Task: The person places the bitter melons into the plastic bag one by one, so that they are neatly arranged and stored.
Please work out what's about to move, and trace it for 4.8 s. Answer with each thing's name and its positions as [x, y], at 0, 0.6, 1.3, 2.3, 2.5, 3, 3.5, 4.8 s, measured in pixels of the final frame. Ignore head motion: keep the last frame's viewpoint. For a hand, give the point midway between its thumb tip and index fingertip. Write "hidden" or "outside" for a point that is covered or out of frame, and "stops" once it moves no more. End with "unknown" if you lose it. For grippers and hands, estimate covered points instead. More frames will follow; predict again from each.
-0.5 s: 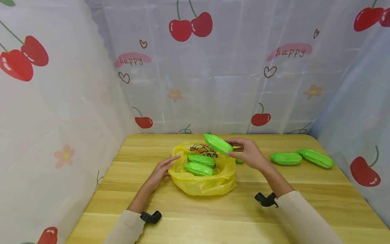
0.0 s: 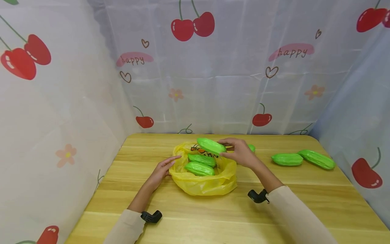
green bitter melon: [211, 146] [206, 148] [205, 151] stops
right hand: [220, 148] [215, 149] [212, 152] stops

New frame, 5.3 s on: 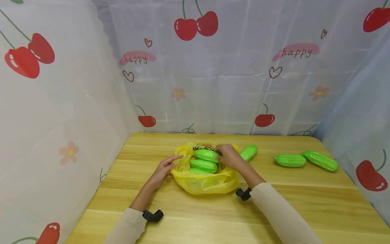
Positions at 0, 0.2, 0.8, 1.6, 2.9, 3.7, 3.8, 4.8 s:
right hand: [216, 155] [215, 156] [215, 158] [226, 147] [276, 142] [304, 144] [307, 145] [327, 157]

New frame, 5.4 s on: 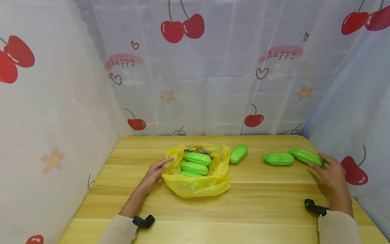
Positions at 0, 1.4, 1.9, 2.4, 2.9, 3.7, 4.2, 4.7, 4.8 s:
green bitter melon: [307, 157] [304, 157] [308, 152] [307, 141] [297, 137] [286, 135] [279, 135] [271, 135] [267, 136]
right hand: [318, 158] [314, 161] [317, 156] [317, 146] [308, 141] [298, 139] [291, 138] [282, 138] [279, 139]

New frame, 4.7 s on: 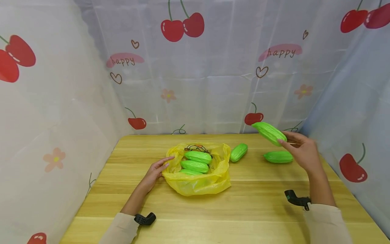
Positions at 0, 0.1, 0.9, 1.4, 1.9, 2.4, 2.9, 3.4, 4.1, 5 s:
green bitter melon: [271, 134] [267, 134] [242, 141] [225, 146] [212, 150] [212, 150] [209, 150] [211, 151] [212, 155] [211, 160]
right hand: [282, 136] [278, 137] [253, 143] [235, 146] [220, 151] [221, 149] [220, 149] [221, 146] [218, 144] [215, 147]

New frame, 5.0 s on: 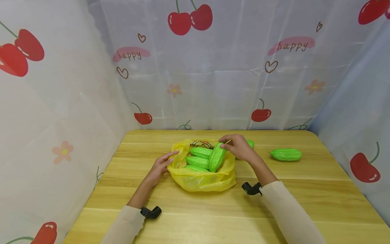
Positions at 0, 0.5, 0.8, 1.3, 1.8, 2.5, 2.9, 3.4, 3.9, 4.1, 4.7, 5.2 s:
green bitter melon: [217, 157] [217, 157] [218, 160] [217, 162] stops
right hand: [221, 144] [222, 144] [220, 148] [221, 152] [221, 156] [227, 147] [248, 140] [281, 140] [301, 151] [302, 154] [297, 149] [295, 149]

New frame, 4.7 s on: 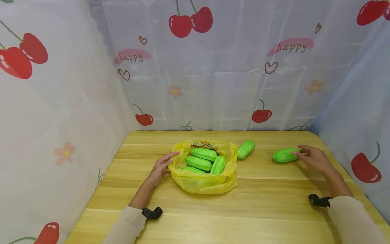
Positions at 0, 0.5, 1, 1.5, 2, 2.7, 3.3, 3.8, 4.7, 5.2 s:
green bitter melon: [286, 155] [285, 156] [283, 157] [284, 153] [277, 145] [246, 142] [216, 145] [198, 150] [187, 156] [185, 158]
right hand: [297, 149] [295, 149] [294, 150] [293, 145] [286, 137] [253, 133] [222, 134] [203, 139] [191, 146] [189, 148]

